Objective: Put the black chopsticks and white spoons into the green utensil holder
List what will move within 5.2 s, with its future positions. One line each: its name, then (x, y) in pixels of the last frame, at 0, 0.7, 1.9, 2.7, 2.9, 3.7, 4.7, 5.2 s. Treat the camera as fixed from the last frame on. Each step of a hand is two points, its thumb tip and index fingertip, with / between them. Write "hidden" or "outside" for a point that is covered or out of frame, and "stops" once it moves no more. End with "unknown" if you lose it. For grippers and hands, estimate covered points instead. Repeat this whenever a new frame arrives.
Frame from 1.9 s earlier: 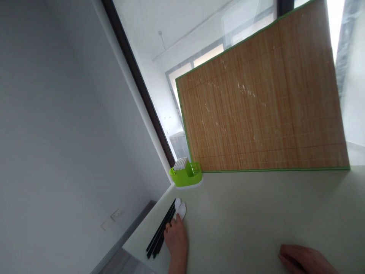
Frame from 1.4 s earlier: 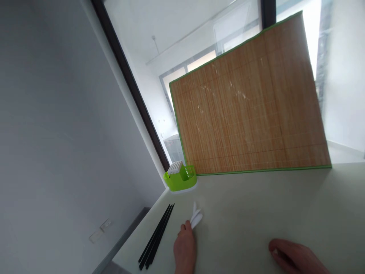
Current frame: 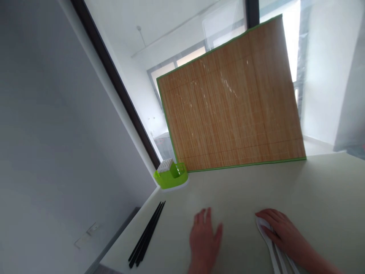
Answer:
green utensil holder: (172, 176) (172, 176) (172, 176) (172, 176) (172, 176) (172, 178) (246, 180) (260, 183)
pair of black chopsticks: (145, 233) (151, 225) (245, 226) (256, 226) (259, 226) stops
pair of black chopsticks: (147, 235) (152, 225) (247, 225) (255, 228) stops
pair of black chopsticks: (149, 236) (153, 225) (248, 226) (254, 233) (255, 236) hidden hidden hidden
white spoon: (268, 242) (267, 231) stops
white spoon: (287, 257) (278, 230) stops
left hand: (218, 228)/(210, 211) (151, 232)/(148, 230) (235, 238)/(236, 224) unknown
right hand: (262, 227)/(255, 217) (264, 229)/(255, 220) (266, 223)/(256, 211) (261, 234)/(251, 229) (262, 232)/(251, 226) (264, 223)/(258, 224) stops

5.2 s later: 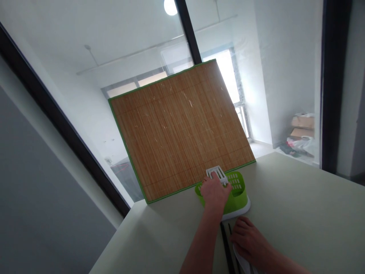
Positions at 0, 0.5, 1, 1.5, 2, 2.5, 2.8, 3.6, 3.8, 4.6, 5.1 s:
pair of black chopsticks: (227, 251) (227, 251) (227, 251) (226, 243) (224, 246) (216, 246) (208, 245) (205, 243) (205, 243) (189, 180) (212, 186)
left hand: (228, 183)/(214, 177) (233, 190)/(218, 181) (235, 199)/(220, 185) (242, 260)/(239, 265) (237, 261)/(229, 260) unknown
right hand: (236, 242)/(232, 246) (236, 244)/(233, 247) (236, 245)/(232, 248) (236, 244)/(234, 246) (235, 246)/(232, 247) (235, 248)/(231, 249) (233, 249)/(228, 245) (210, 252)/(209, 255) (211, 254)/(210, 254) (218, 261)/(214, 260) (217, 265)/(218, 265)

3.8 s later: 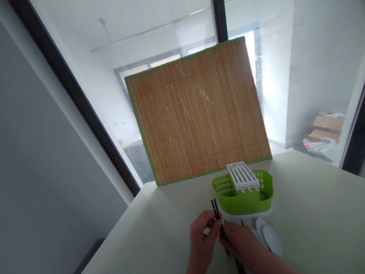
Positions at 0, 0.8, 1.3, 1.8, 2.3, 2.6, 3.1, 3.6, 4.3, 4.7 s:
pair of black chopsticks: (222, 228) (212, 165) (227, 176) stops
pair of black chopsticks: (240, 266) (240, 266) (240, 266) (240, 266) (240, 266) (233, 241) (218, 224) (224, 235) (229, 227) (230, 229)
left hand: (219, 221)/(222, 219) (208, 161)/(205, 157) (225, 169)/(224, 168) (210, 182)/(211, 181) (229, 237)/(223, 240) (235, 245)/(229, 244) (208, 231)/(213, 232) (222, 234)/(224, 236) (226, 223)/(230, 225) (228, 223)/(231, 219)
right hand: (224, 238)/(222, 239) (229, 246)/(226, 244) (228, 249)/(228, 249) (229, 244)/(229, 246) (235, 231)/(233, 236) (235, 231)/(232, 235) (235, 233)/(230, 237) (233, 228)/(229, 229) (230, 248)/(228, 248) (232, 252)/(229, 250)

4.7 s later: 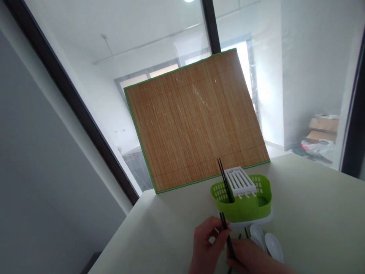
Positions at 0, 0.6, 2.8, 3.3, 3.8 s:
pair of black chopsticks: (228, 238) (214, 204) (224, 182) stops
pair of black chopsticks: (230, 269) (230, 269) hidden hidden (222, 242)
left hand: (227, 232)/(229, 227) (201, 192)/(201, 190) unknown
right hand: (233, 263)/(229, 260) (230, 251)/(222, 239) (232, 234)/(231, 240) (231, 238)/(232, 244) (232, 241)/(230, 245)

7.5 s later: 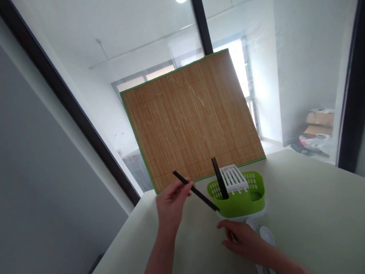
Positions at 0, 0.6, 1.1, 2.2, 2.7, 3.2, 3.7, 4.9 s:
pair of black chopsticks: (196, 191) (213, 179) (215, 178) (219, 182) stops
left hand: (190, 185)/(188, 180) (212, 169)/(211, 170) (216, 169)/(213, 171) (216, 157)/(218, 157) (217, 161)/(218, 159) (219, 166)/(219, 169) (209, 167)/(211, 169) (230, 226)/(233, 229)
right hand: (227, 244)/(219, 231) (229, 247)/(220, 243) (229, 249)/(223, 248) (229, 249)/(224, 249) (230, 251)/(224, 251) (231, 251)/(225, 252) (231, 240)/(227, 242) (233, 215)/(229, 216)

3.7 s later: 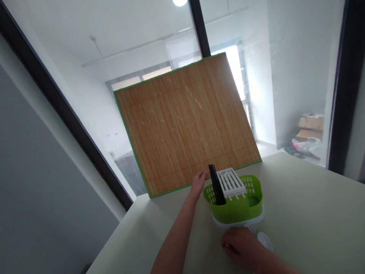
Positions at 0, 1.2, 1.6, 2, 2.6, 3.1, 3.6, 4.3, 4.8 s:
white spoon: hidden (235, 248) (225, 232) (222, 228) (207, 184) (211, 189) stops
white spoon: (250, 230) (250, 230) (250, 230) (250, 230) (250, 230) (250, 230) (250, 230) (257, 249) (243, 248)
left hand: (206, 170)/(208, 172) (228, 233)/(230, 236) (220, 228)/(220, 231) (215, 225)/(216, 225) (201, 176)/(202, 178) (208, 184)/(207, 187) (200, 188)/(195, 182) (208, 220)/(205, 212) (221, 223)/(220, 217)
right hand: (228, 248)/(225, 250) (231, 221)/(227, 222) (224, 229)/(223, 231) (225, 229)/(223, 230) (230, 225)/(225, 226) (231, 227)/(226, 228) (249, 227)/(245, 229) (255, 227)/(253, 224) (235, 215)/(236, 218)

